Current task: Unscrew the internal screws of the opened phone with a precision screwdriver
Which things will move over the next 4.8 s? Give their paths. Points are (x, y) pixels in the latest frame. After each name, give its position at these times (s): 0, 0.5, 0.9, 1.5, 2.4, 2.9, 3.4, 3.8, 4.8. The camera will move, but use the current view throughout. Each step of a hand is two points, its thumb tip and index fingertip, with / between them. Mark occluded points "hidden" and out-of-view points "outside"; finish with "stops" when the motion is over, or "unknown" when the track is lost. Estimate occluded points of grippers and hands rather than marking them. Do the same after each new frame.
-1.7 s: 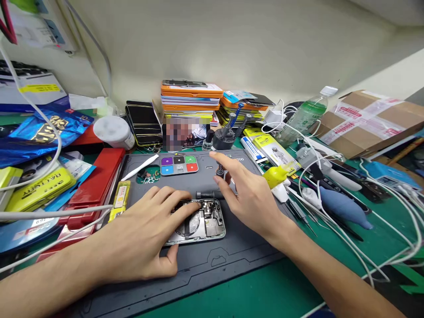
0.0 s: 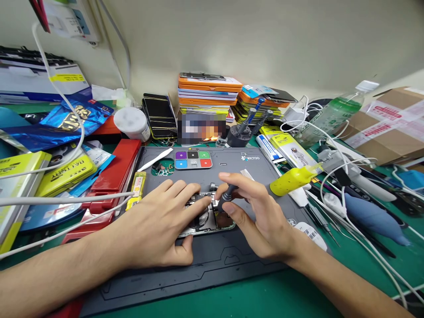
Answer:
grey precision screwdriver: (227, 194) (227, 194) (227, 195) (226, 205) (222, 205) (224, 204) (236, 187) (233, 189) (226, 192)
left hand: (186, 227)/(209, 201) (185, 227)/(208, 202) (186, 227)/(208, 202) (187, 227)/(207, 202) (203, 214)/(200, 214) (201, 215)/(196, 217) (194, 211)/(187, 223) (199, 213)/(185, 223) (194, 210)/(188, 222)
right hand: (227, 207)/(221, 175) (227, 206)/(223, 174) (227, 207)/(222, 175) (217, 214)/(218, 195) (223, 214)/(212, 188) (225, 215)/(232, 186) (233, 198)/(239, 162) (231, 199)/(231, 165) (223, 201)/(217, 174)

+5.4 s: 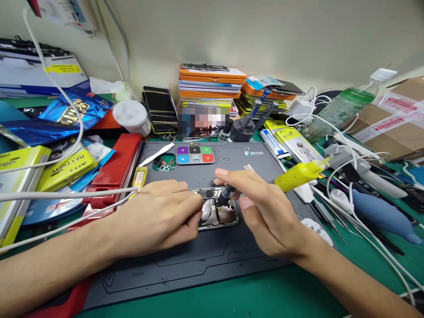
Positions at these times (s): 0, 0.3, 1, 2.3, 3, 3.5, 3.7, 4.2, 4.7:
grey precision screwdriver: (227, 193) (229, 189) (232, 185) (228, 189) (237, 184) (236, 184) (236, 184) (236, 185) (238, 189)
right hand: (238, 200)/(217, 171) (225, 200)/(221, 165) (233, 194)/(229, 160) (240, 188)/(221, 162) (234, 192)/(230, 159) (235, 193)/(225, 163) (235, 193)/(226, 163) (232, 192)/(226, 165) (225, 195)/(228, 176)

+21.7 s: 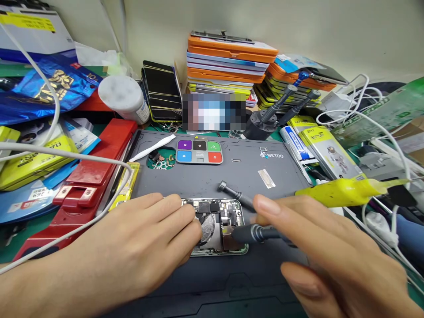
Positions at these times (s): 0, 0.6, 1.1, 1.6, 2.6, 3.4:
grey precision screwdriver: hidden (258, 235) (268, 242) (290, 209) (263, 209) (259, 208)
left hand: (196, 234)/(192, 235) (196, 235)/(193, 238) (200, 238)/(199, 252) (211, 252)/(212, 254) (198, 250)/(211, 237) (204, 258)/(212, 244)

